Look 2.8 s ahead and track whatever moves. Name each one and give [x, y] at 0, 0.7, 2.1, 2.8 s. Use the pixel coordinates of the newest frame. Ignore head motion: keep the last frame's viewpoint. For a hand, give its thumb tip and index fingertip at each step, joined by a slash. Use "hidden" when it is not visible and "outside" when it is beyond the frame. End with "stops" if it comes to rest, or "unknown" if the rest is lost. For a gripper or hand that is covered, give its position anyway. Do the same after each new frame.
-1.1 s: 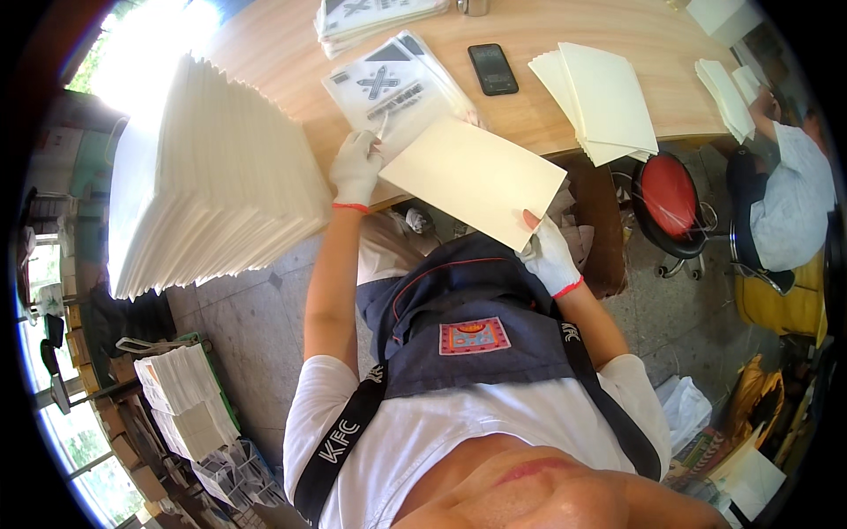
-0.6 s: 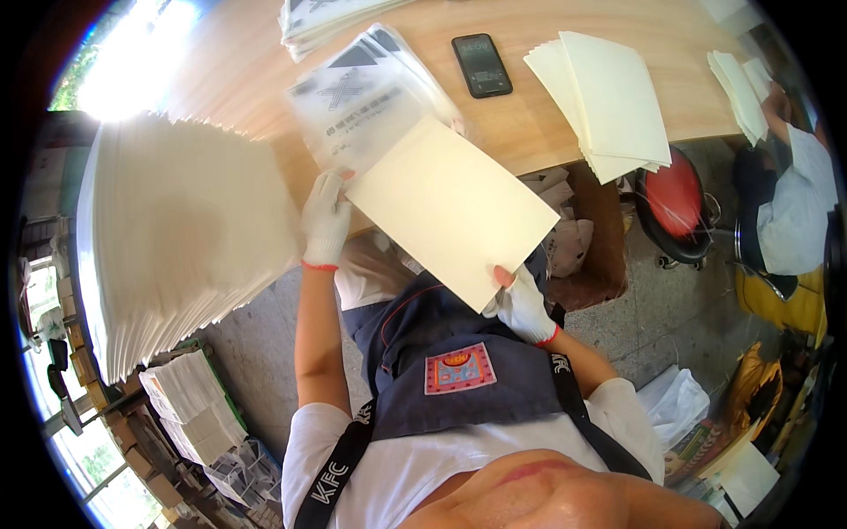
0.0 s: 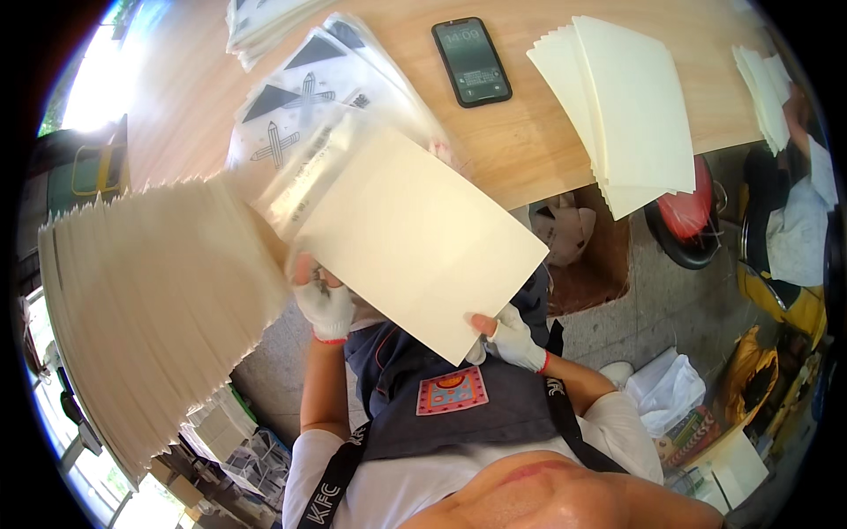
cream paper sheet: [418, 239] [410, 241] [425, 232] [347, 170]
clear printed plastic sleeve: [304, 161] [304, 173] [373, 186] [341, 164]
left hand: [331, 264]/[314, 243] [350, 270]/[357, 249] [385, 283]/[415, 263] [443, 289]/[451, 278]
right hand: [475, 314]/[466, 306] [465, 313]/[456, 307] [462, 315]/[456, 313] [461, 132]/[487, 110]

